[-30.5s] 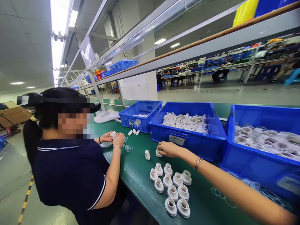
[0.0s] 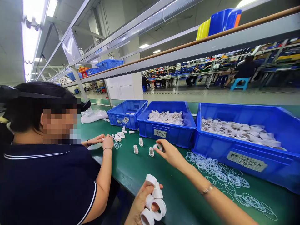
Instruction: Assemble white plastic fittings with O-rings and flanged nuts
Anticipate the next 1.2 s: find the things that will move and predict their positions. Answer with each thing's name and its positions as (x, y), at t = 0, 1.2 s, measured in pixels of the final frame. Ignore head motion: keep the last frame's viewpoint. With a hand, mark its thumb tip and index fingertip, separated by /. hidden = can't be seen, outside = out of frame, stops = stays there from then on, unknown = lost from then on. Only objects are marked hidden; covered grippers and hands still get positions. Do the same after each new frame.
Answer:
bunch of white flanged nuts: (153, 201) (151, 189)
white flanged nut: (158, 148) (168, 168)
right hand: (155, 149)/(156, 145) (139, 140)/(140, 136)

